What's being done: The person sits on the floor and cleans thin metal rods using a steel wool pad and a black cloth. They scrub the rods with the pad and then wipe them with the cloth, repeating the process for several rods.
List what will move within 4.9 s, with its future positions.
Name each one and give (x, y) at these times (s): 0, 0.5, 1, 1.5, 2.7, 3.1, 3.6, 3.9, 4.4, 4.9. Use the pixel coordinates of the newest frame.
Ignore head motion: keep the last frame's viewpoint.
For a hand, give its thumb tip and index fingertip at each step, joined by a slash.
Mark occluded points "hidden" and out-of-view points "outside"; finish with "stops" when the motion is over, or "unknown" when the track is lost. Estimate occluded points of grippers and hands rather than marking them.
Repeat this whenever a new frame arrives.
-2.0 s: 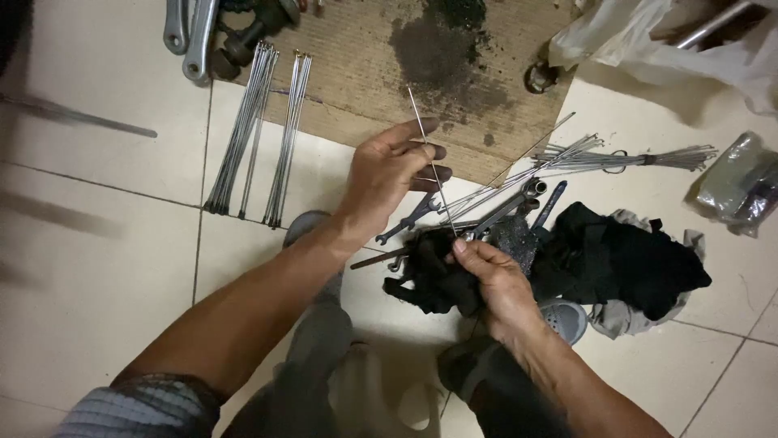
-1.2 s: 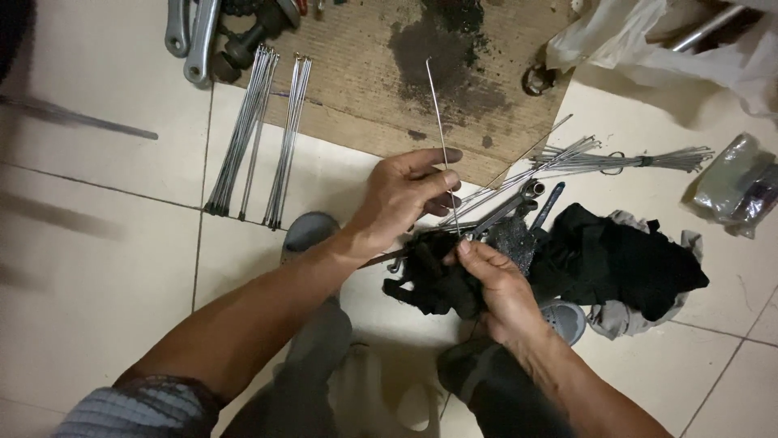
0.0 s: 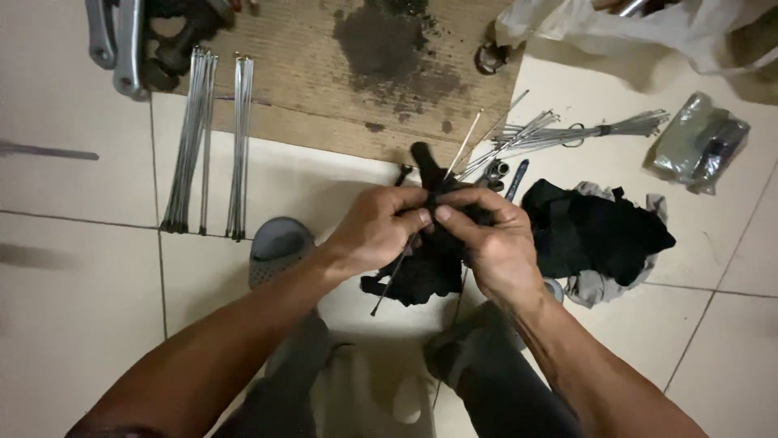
thin metal spoke: (428, 211) (442, 231) (438, 232) (439, 227) (387, 132) (459, 130) (471, 185) (477, 193) (474, 161) (234, 146)
small black cloth: (428, 237) (461, 220) (441, 239) (434, 241) (407, 259) (428, 231) (463, 219) (482, 199) (457, 210) (402, 284)
left hand: (427, 209)/(438, 201) (441, 233)/(453, 228) (445, 226)/(455, 219) (444, 232)/(447, 220) (397, 136)/(393, 122) (418, 141)/(410, 139) (437, 241)/(440, 229) (431, 268)/(427, 253) (412, 252)/(418, 244) (238, 211)/(239, 202)
right hand: (435, 208)/(443, 194) (489, 154)/(518, 143) (460, 191)/(482, 175) (446, 202)/(467, 186) (402, 257)/(420, 226) (442, 185)/(466, 162) (488, 146)/(508, 132) (534, 117)/(553, 108) (492, 150)/(515, 132) (383, 327)/(385, 306)

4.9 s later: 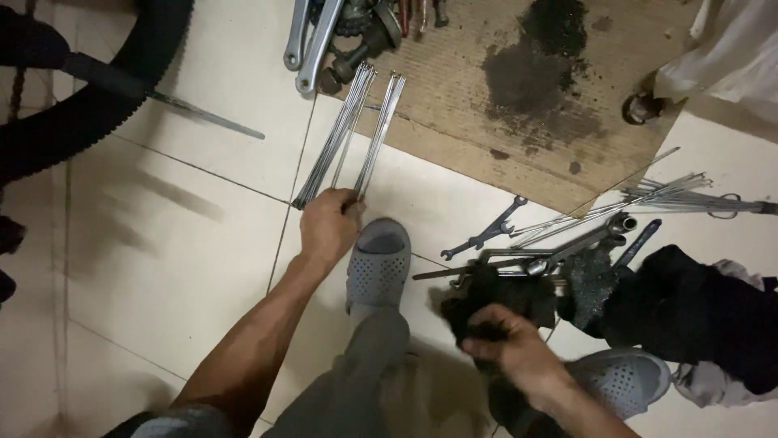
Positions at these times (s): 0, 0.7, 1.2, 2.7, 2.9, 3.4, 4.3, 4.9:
thin metal spoke: hidden hidden hidden (681, 204) (689, 207) (672, 232) (667, 248) (655, 254)
steel wool pad: (591, 282) (591, 282) (591, 282) (640, 273) (639, 269) (723, 246) outside (749, 253)
left hand: (360, 204)/(361, 197) (379, 197)/(370, 187) (531, 236)/(521, 235) (586, 253)/(584, 247) (583, 251)/(582, 255) (570, 261)/(574, 260) (565, 275)/(568, 276) (551, 295)/(554, 296)
right hand: (464, 346)/(470, 327) (471, 353)/(460, 327) (538, 301)/(551, 289) (630, 250)/(640, 242) (609, 239)/(640, 234) (724, 205)/(735, 203) outside (772, 216)/(766, 213)

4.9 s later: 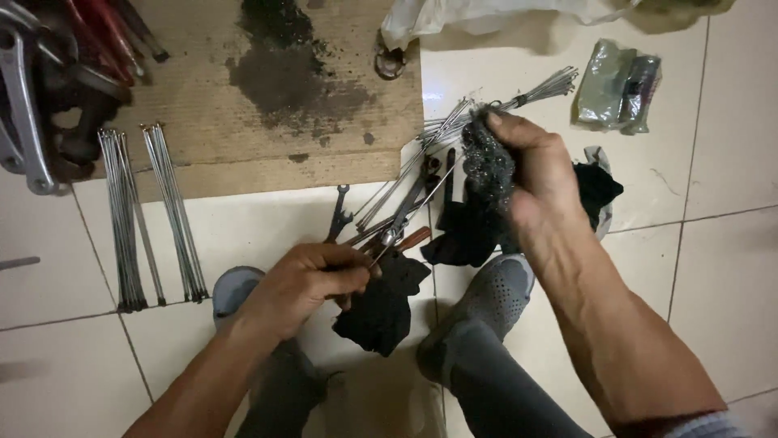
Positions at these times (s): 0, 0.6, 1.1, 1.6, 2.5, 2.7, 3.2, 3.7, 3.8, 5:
thin metal spoke: (432, 195) (415, 176) (374, 194) (339, 146) (376, 187) (401, 144) (410, 189) (390, 209) (372, 218) (379, 221)
steel wool pad: (486, 162) (412, 231) (395, 256) (382, 268) (390, 219) (402, 201) (459, 142) (402, 213) (387, 231) (445, 211)
left hand: (371, 275)/(378, 273) (372, 189)/(366, 185) (392, 168)/(386, 154) (336, 103)/(338, 79) (381, 137)/(371, 121) (366, 177)/(375, 195) (378, 261)/(381, 247) (364, 253)/(376, 247) (368, 238)/(376, 231) (366, 242)/(373, 234)
right hand: (491, 122)/(491, 119) (396, 208)/(410, 198) (368, 236)/(378, 222) (356, 262)/(373, 245) (362, 198)/(377, 183) (382, 181)/(401, 167) (449, 98)/(459, 104) (370, 193)/(392, 178) (357, 219)/(376, 201) (421, 207)/(421, 177)

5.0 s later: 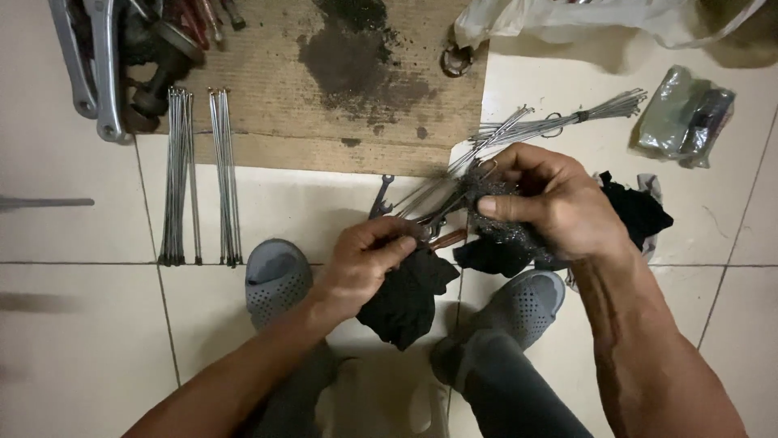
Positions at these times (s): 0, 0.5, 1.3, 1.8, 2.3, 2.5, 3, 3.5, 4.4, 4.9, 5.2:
thin metal spoke: (432, 217) (416, 226) (389, 208) (373, 197) (368, 209) (380, 211) (411, 215) (443, 220) (440, 217) (424, 245) (415, 246)
small black cloth: (405, 299) (405, 299) (405, 299) (405, 299) (405, 299) (407, 241) (432, 237) (426, 243) (434, 230) (400, 276) (398, 291)
steel wool pad: (501, 217) (456, 232) (440, 270) (459, 150) (446, 155) stops
left hand: (414, 235)/(421, 229) (406, 209)/(410, 175) outside (381, 183)/(383, 177) (375, 194)/(374, 188) (381, 210)/(384, 200) (417, 242)/(426, 237) (418, 235)/(423, 233) (413, 234)/(407, 219) (441, 217)/(442, 207) (410, 175)/(417, 177)
right hand: (480, 208)/(484, 179) (425, 228)/(432, 204) (415, 291)/(412, 280) (444, 172)/(464, 131) (419, 271)/(414, 262) (445, 235)/(446, 213) (471, 199)/(474, 185) (468, 206)/(501, 223) (477, 180)/(477, 180) (405, 242)/(431, 215) (407, 278)/(438, 264)

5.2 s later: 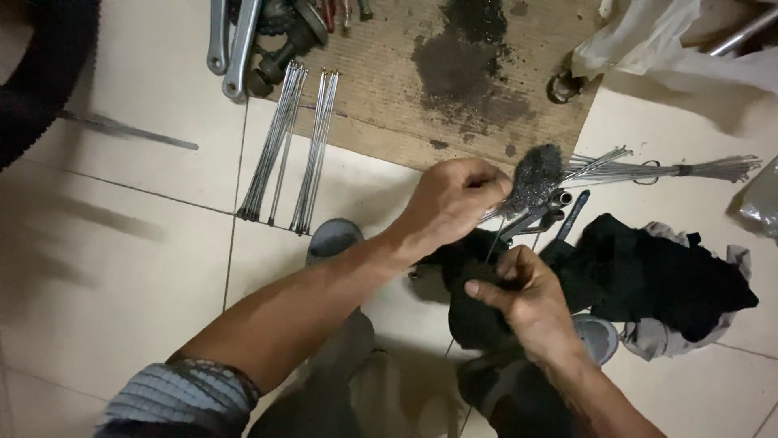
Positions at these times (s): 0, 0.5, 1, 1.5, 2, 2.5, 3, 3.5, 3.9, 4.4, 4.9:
thin metal spoke: (489, 255) (484, 253) (491, 240) (461, 198) (490, 157) (527, 212) (541, 232) (320, 187) (316, 151) hidden hidden
small black cloth: (480, 292) (479, 294) (482, 282) (459, 311) (470, 310) (513, 234) (540, 235) (459, 343) (437, 341) (452, 339) (452, 339)
steel wool pad: (535, 178) (535, 178) (535, 178) (535, 178) (535, 178) (535, 178) (535, 178) (535, 178) (535, 178) (535, 178) (555, 191)
left hand: (507, 185)/(510, 189) (511, 191)/(508, 183) (511, 192)/(500, 185) (471, 122)/(484, 114) (496, 169)/(496, 169) (480, 234)/(488, 217) (478, 252)/(485, 246) (325, 184)/(330, 180) (302, 167)/(304, 162) (337, 161)/(329, 150) (468, 222)/(466, 211)
right hand: (470, 285)/(505, 279) (468, 290)/(497, 277) (478, 265)/(511, 255) (443, 310)/(472, 294) (456, 301)/(477, 283) (533, 218)/(548, 200) (594, 212)/(613, 199) (458, 347)/(455, 316) (438, 362)/(430, 344) (517, 214)/(557, 215) (538, 202)/(551, 204)

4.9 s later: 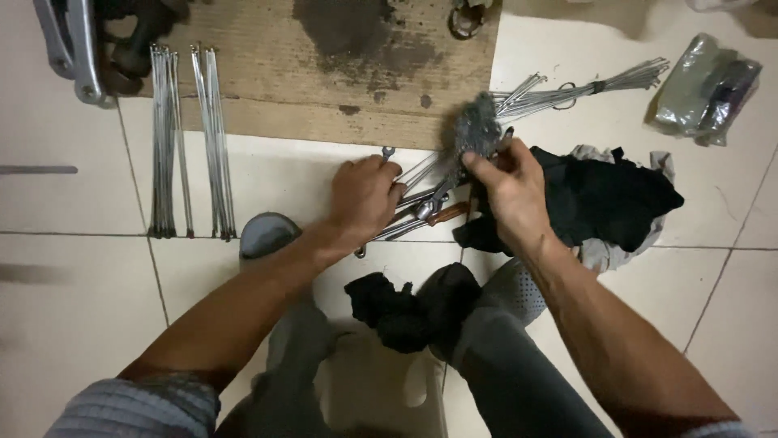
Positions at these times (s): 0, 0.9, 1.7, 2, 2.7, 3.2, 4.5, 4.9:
thin metal spoke: hidden (468, 133) (472, 125) (473, 131) (437, 194) (461, 154) hidden hidden
steel wool pad: (474, 136) (484, 183) (484, 183) (484, 183) (497, 186) (470, 197) hidden hidden
left hand: (402, 186)/(398, 175) (408, 185)/(402, 180) (419, 184)/(415, 179) (435, 218)/(430, 208) (417, 288)/(409, 273) (425, 245)/(425, 232) outside/(265, 391) unknown
right hand: (460, 151)/(476, 149) (478, 214)/(497, 203) (411, 346)/(400, 290) (407, 309)/(410, 291) (480, 199)/(505, 149) (459, 193)/(473, 150) unknown

